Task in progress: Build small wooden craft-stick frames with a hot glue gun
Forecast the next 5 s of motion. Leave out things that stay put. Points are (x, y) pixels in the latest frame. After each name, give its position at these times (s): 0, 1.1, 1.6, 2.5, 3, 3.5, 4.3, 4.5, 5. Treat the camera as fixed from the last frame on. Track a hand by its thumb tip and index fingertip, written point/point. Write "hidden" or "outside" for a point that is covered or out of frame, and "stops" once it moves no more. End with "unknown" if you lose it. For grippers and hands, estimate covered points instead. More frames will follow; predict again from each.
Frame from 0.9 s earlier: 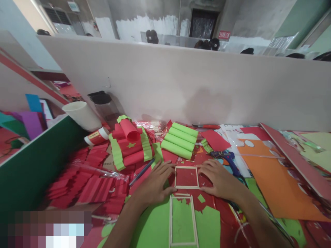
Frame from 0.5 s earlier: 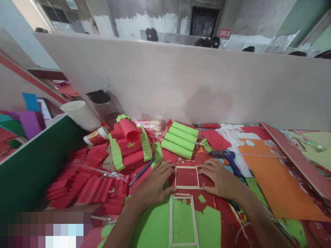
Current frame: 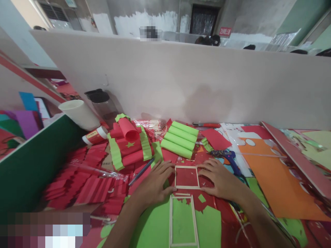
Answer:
left hand: (179, 191)/(177, 175) (179, 190)/(178, 176) (178, 190)/(178, 177) (160, 166)/(163, 164) (151, 167)/(155, 170) (136, 185)/(144, 179) (141, 191)/(144, 183) (143, 190)/(145, 185) (142, 186)/(144, 185)
right hand: (202, 190)/(197, 177) (203, 190)/(197, 178) (201, 190)/(197, 177) (208, 172)/(204, 171) (210, 170)/(207, 171) stops

